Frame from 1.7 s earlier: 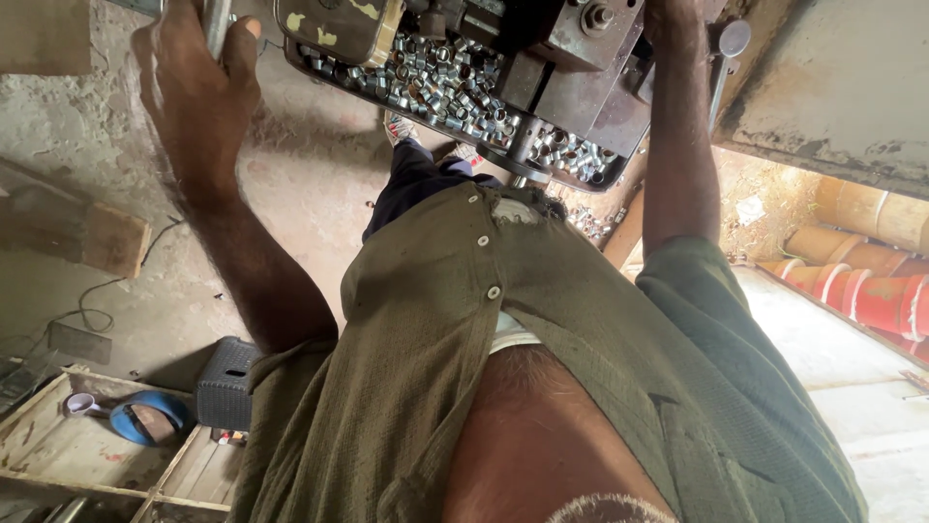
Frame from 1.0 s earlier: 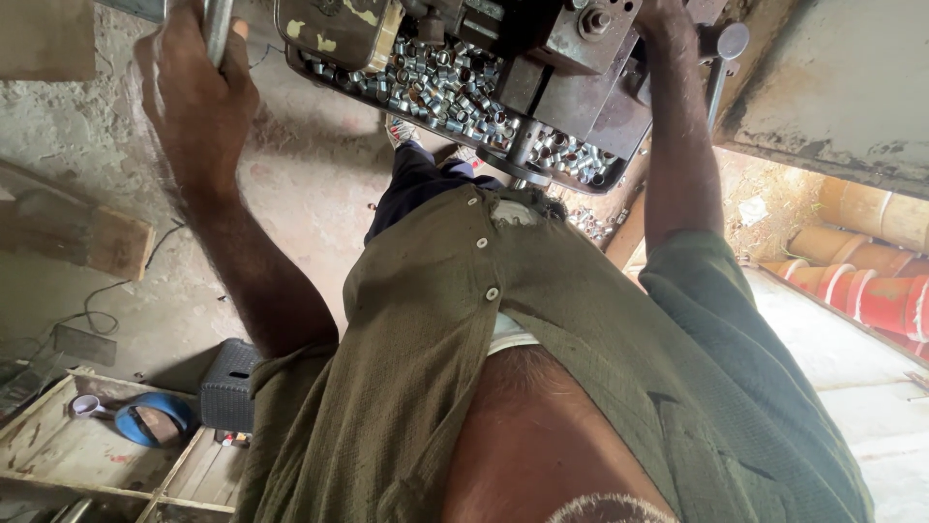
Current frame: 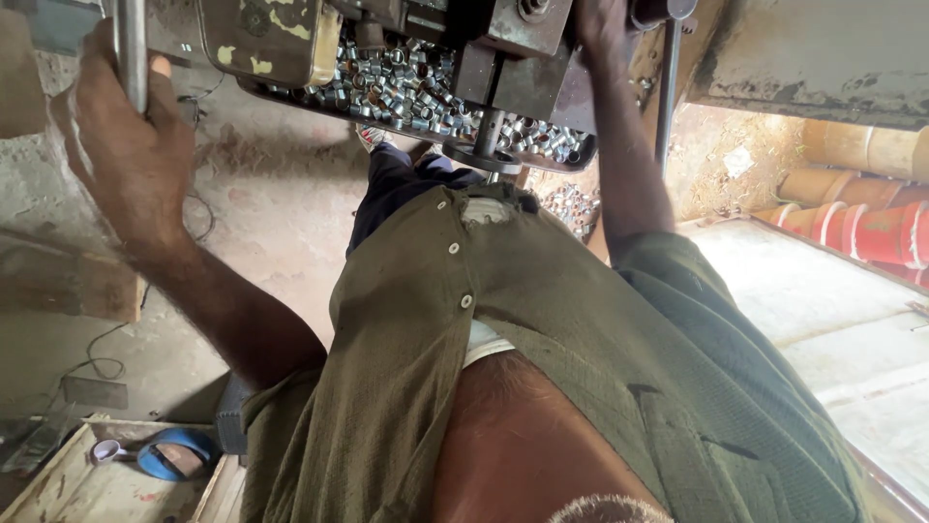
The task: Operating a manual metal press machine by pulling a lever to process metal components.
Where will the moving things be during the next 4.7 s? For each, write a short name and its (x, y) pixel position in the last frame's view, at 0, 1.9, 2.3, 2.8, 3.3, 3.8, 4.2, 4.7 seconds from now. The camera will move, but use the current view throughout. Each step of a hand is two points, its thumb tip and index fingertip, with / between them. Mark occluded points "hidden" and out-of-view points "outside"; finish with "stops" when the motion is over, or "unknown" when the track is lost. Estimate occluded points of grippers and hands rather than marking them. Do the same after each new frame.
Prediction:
long shiny steel lever: (131, 51) (138, 45) (141, 48) (161, 68) (196, 66) (269, 42) (263, 18) (202, 30)
dark lever with round hub: (668, 94) (668, 147) stops
left hand: (160, 81)/(107, 37) (172, 78)/(125, 37) (176, 91)/(130, 48) (186, 91)/(139, 41) (219, 93)/(148, 42) (269, 153)/(224, 63) (266, 171)/(224, 76) (217, 194)/(278, 104)

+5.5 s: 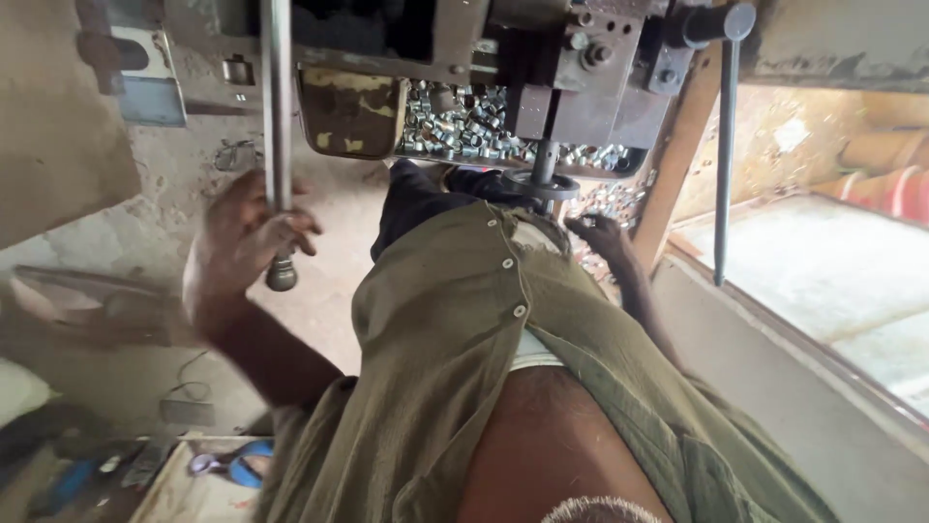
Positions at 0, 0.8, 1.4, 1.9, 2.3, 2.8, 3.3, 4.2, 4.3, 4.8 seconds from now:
long shiny steel lever: (277, 109) (236, 91) (253, 89) (267, 67) (239, 60) (232, 62) (240, 66) (231, 65) (235, 65) (227, 70)
black metal handwheel: (540, 185) (531, 208) (541, 210) (551, 220) (552, 223) (550, 223) (560, 226) stops
left hand: (303, 218)/(298, 189) (97, 225)/(96, 192) (130, 217)/(148, 200) (170, 232)/(109, 229) (65, 262)/(74, 235) (77, 268)/(67, 236) (82, 266)/(70, 226) (80, 267)/(65, 226) (95, 264)/(70, 226) (87, 261)/(63, 231)
right hand: (571, 226)/(575, 223) (525, 205)/(513, 194) (515, 206)/(513, 191) (521, 218)/(520, 209) (523, 231)/(519, 218) (531, 227)/(527, 223) (569, 229)/(561, 222) (626, 238)/(585, 236) (629, 242)/(584, 242) (634, 243)/(591, 255)

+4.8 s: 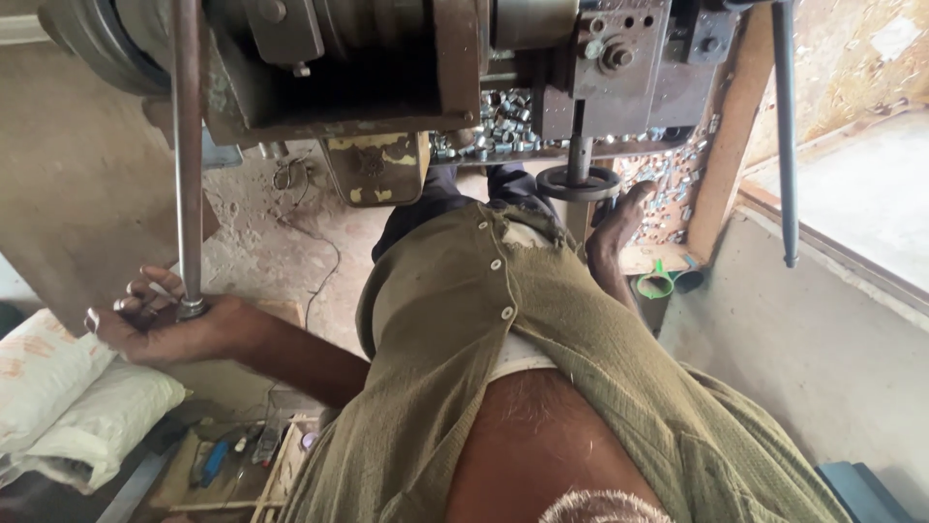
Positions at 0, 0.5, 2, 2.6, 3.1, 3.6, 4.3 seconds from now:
long shiny steel lever: (187, 131) (185, 126) (203, 117) (196, 119) (201, 118) (193, 127) (204, 119)
left hand: (116, 328)/(97, 306) (119, 320)/(97, 301) (117, 313)/(113, 290) (125, 324)/(111, 294) (114, 324)/(100, 295) (143, 294)/(104, 297) (135, 304)/(110, 293)
right hand: (657, 189)/(614, 211) (660, 183)/(618, 207) (591, 200)/(571, 202) (592, 190)/(583, 176) (579, 195)/(567, 188) (652, 171)/(607, 201) (548, 183)/(540, 184)

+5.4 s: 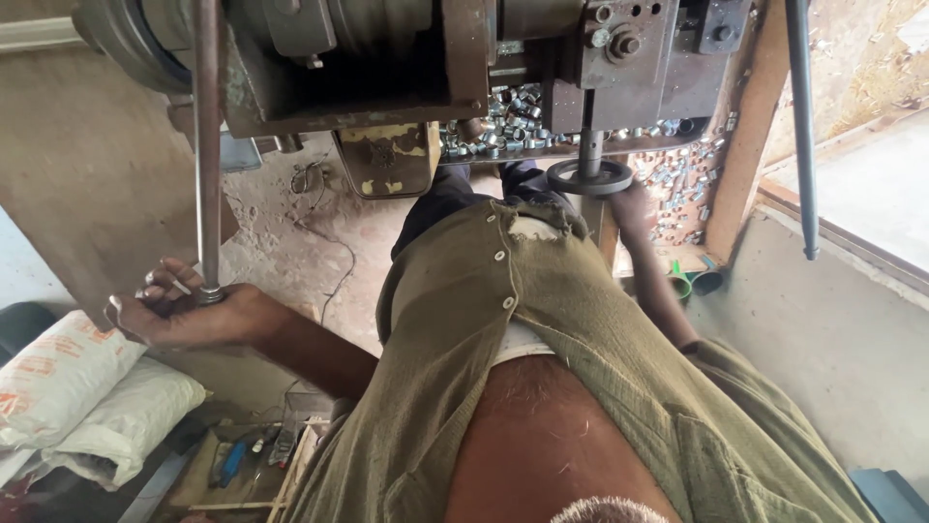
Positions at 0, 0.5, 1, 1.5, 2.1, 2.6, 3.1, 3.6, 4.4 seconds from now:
long shiny steel lever: (209, 123) (212, 125) (209, 126) (210, 124) (213, 125) (211, 120) (210, 112) (228, 117) (225, 125)
left hand: (127, 320)/(113, 293) (166, 295)/(126, 291) (161, 292)/(128, 294) (167, 283)/(126, 295) (157, 304)/(137, 303) (157, 299)/(127, 294) (131, 318)/(119, 290) (151, 310)/(139, 286) (168, 300)/(151, 285)
right hand: (595, 184)/(588, 175) (656, 169)/(614, 187) (661, 167)/(618, 197) (593, 177)/(579, 184) (571, 192)/(570, 171) (566, 196)/(573, 173) (660, 162)/(618, 192) (661, 168)/(615, 188) (562, 174)/(558, 170)

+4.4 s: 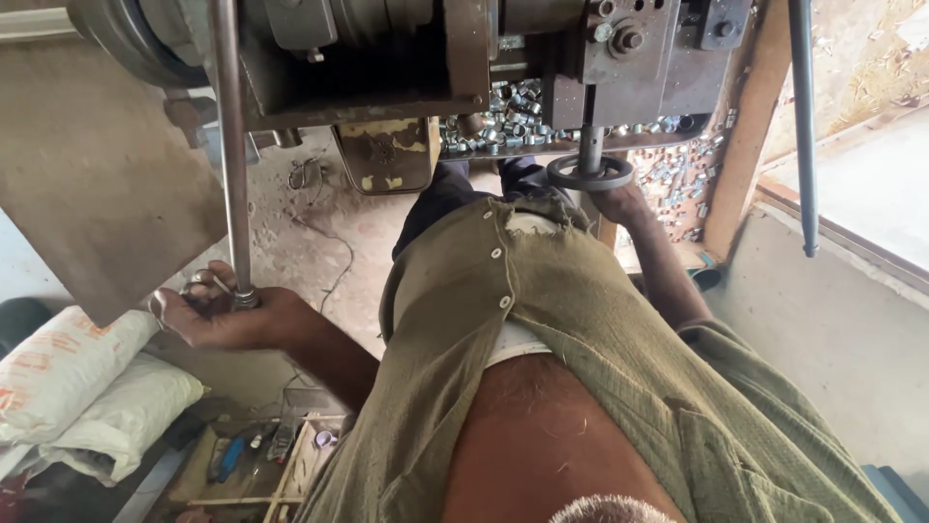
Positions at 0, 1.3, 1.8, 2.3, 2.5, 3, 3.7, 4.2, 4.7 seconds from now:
long shiny steel lever: (232, 126) (221, 122) (217, 125) (233, 132) (210, 122) (219, 122) (217, 127) (214, 131) (229, 135)
left hand: (175, 300)/(159, 285) (169, 289)/(132, 289) (148, 312)/(131, 287) (182, 300)/(160, 284) (160, 302)/(127, 295) (176, 276)/(132, 290) (164, 293)/(134, 291) (186, 269)/(136, 294) (196, 291)/(158, 291)
right hand: (567, 175)/(563, 171) (669, 163)/(618, 179) (570, 171)/(562, 174) (578, 178)/(565, 173) (573, 193)/(572, 177) (590, 193)/(577, 189) (667, 166)/(620, 188) (556, 183)/(555, 180) (575, 184)/(570, 170)

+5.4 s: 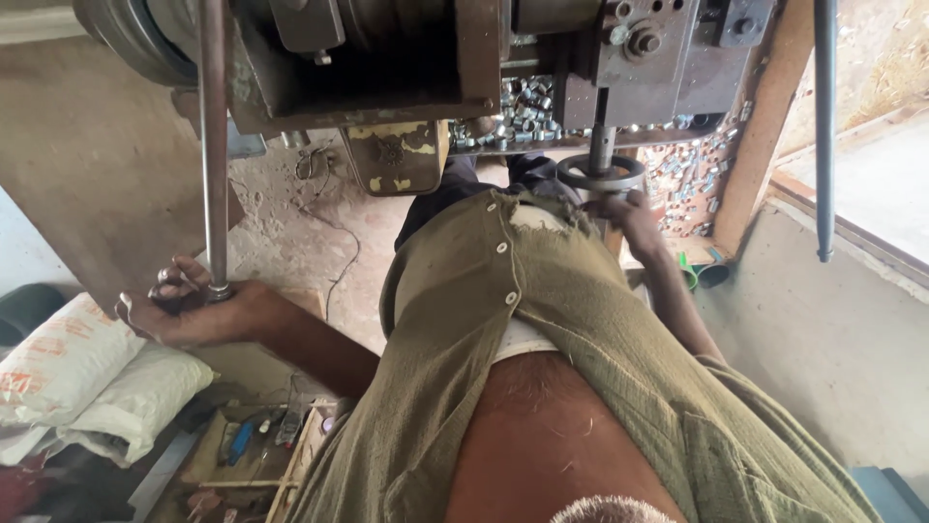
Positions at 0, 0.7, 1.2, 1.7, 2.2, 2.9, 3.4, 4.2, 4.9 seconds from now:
long shiny steel lever: (215, 121) (213, 122) (214, 127) (214, 128) (236, 134) (251, 139) (264, 144) (223, 148) (236, 180)
black metal handwheel: (599, 171) (598, 171) (598, 172) (600, 164) (597, 164) (599, 168) (593, 165) (557, 158) (557, 158)
left hand: (149, 314)/(125, 289) (165, 290)/(130, 289) (179, 265)/(134, 294) (172, 282)/(136, 289) (172, 304)/(178, 285) (193, 299)/(202, 289) (233, 290)/(224, 274) (179, 249)/(169, 246) (189, 243)/(183, 231)
right hand: (600, 198)/(594, 183) (673, 162)/(622, 181) (669, 160)/(620, 185) (611, 175)/(600, 175) (588, 171)/(577, 166) (569, 186)/(561, 171) (562, 183)/(558, 172) (620, 166)/(634, 172) outside

